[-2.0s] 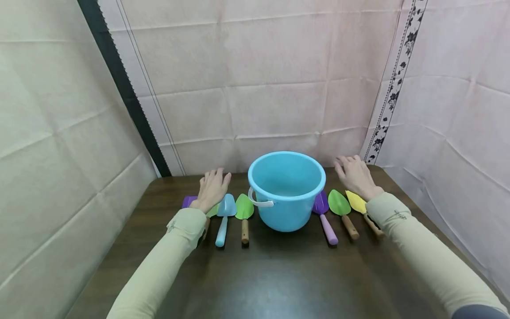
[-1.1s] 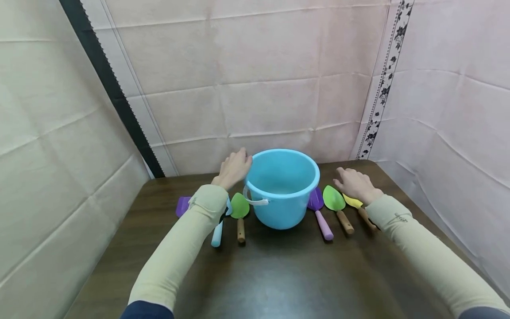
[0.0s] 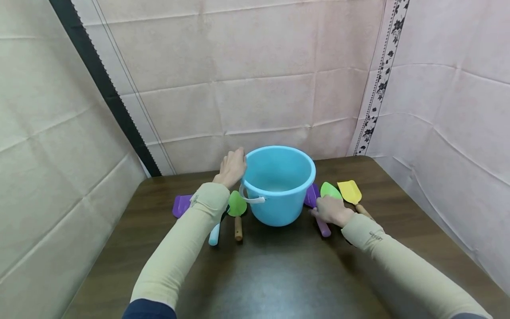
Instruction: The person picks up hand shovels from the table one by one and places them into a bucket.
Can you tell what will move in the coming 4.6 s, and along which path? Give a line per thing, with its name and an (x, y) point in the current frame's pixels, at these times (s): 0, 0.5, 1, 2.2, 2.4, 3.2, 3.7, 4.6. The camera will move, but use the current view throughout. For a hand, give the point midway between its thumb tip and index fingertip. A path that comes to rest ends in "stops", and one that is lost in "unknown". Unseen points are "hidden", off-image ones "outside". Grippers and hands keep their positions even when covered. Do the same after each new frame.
purple shovel with pink handle: (313, 202) (313, 201) (313, 196) (321, 166) (321, 162) (315, 145) (295, 146) (276, 171)
right hand: (314, 212) (314, 216) (316, 210) (329, 177) (329, 173) (323, 157) (306, 158) (288, 175)

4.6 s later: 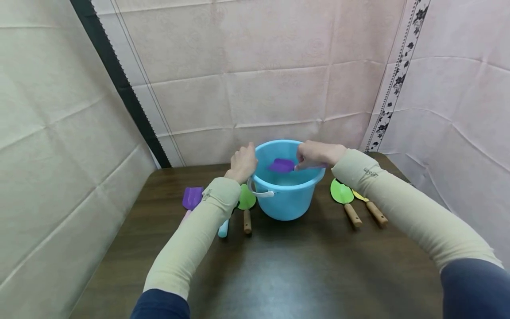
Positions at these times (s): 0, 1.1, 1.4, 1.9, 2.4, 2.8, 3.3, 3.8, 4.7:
purple shovel with pink handle: (287, 166) (282, 178) (284, 180) (286, 182) (287, 184) stops
right hand: (300, 169) (292, 176) (292, 179) (291, 182) (291, 182) (293, 182) (295, 161) (329, 149) (342, 204)

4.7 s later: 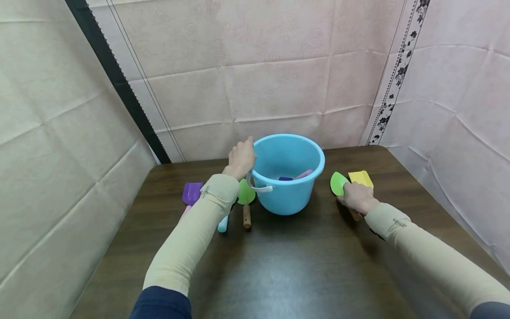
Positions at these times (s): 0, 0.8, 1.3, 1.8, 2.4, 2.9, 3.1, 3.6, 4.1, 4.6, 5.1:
green trowel with wooden handle: (341, 188) (339, 185) (337, 173) (336, 162) (333, 147) (327, 136) (320, 135) (299, 146) (284, 162) (278, 169) (277, 173)
right hand: (342, 198) (342, 197) (340, 184) (341, 172) (340, 158) (335, 147) (328, 145) (308, 153) (294, 163) (282, 168) (280, 171)

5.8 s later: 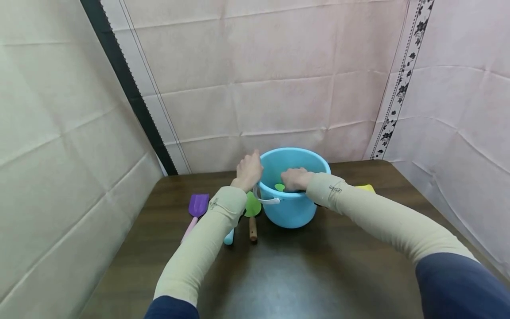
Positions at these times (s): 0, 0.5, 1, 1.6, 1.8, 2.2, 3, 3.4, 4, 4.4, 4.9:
yellow shovel with wooden handle: (367, 189) (367, 189) (367, 189) (367, 189) (367, 189) (367, 189) (369, 199) (363, 193) (353, 173) (346, 159) (329, 148)
right hand: (283, 187) (284, 189) (284, 190) (296, 171) (311, 158) (352, 175) (373, 212) (369, 202) (359, 183) (352, 168) (336, 156)

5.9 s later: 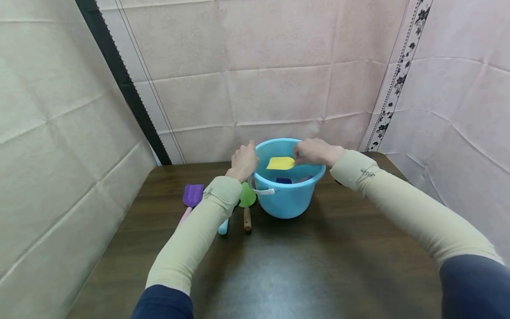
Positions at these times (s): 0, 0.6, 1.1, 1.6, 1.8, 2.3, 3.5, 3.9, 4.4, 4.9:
yellow shovel with wooden handle: (286, 163) (284, 172) (284, 177) stops
left hand: (252, 152) (253, 152) (253, 152) (253, 152) (253, 152) (253, 152) (208, 169) (188, 197) (185, 209) (188, 208)
right hand: (295, 164) (293, 172) (290, 176) (291, 177) (292, 177) (292, 178) (306, 149) stops

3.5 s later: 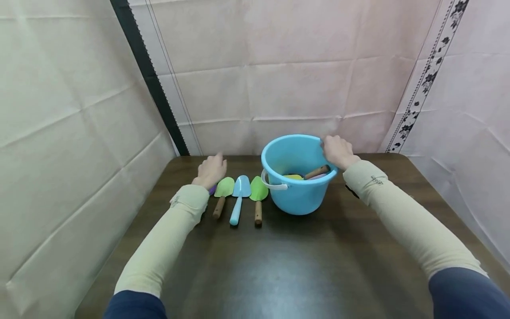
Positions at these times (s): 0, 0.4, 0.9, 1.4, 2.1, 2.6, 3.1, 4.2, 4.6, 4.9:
purple shovel with pink handle: (212, 191) (212, 191) (208, 189) (211, 187) (217, 179) (221, 172) (224, 161) (242, 143) (257, 139) (272, 137)
left hand: (223, 162) (202, 187) (200, 198) (202, 198) (206, 191) (210, 184) (212, 174) (226, 155) (238, 150) (253, 147)

